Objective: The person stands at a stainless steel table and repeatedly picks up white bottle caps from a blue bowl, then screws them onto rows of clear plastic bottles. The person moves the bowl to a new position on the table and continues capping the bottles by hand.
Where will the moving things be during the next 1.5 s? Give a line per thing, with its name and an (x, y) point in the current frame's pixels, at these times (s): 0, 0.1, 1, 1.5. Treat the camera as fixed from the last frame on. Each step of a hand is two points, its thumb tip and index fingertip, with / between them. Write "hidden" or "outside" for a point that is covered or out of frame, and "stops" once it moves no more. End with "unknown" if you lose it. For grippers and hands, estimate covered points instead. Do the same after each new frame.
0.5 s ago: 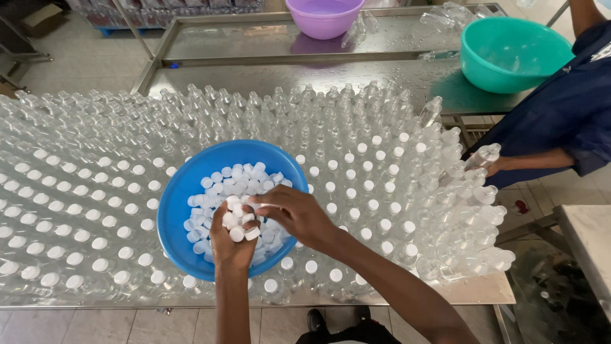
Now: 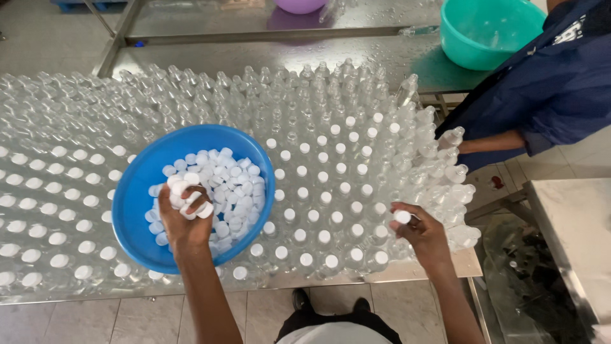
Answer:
handful of white bottle caps: (185, 196) (187, 196) (328, 255) (330, 252)
white bottle cap: (402, 217) (432, 218) (403, 240) (404, 241)
left hand: (166, 186)/(180, 180) (165, 188)/(176, 185) (308, 239)/(317, 240) (317, 231)/(324, 235)
right hand: (394, 226)/(396, 203) (425, 223)/(427, 204) (399, 246)/(394, 234) (400, 242)/(399, 232)

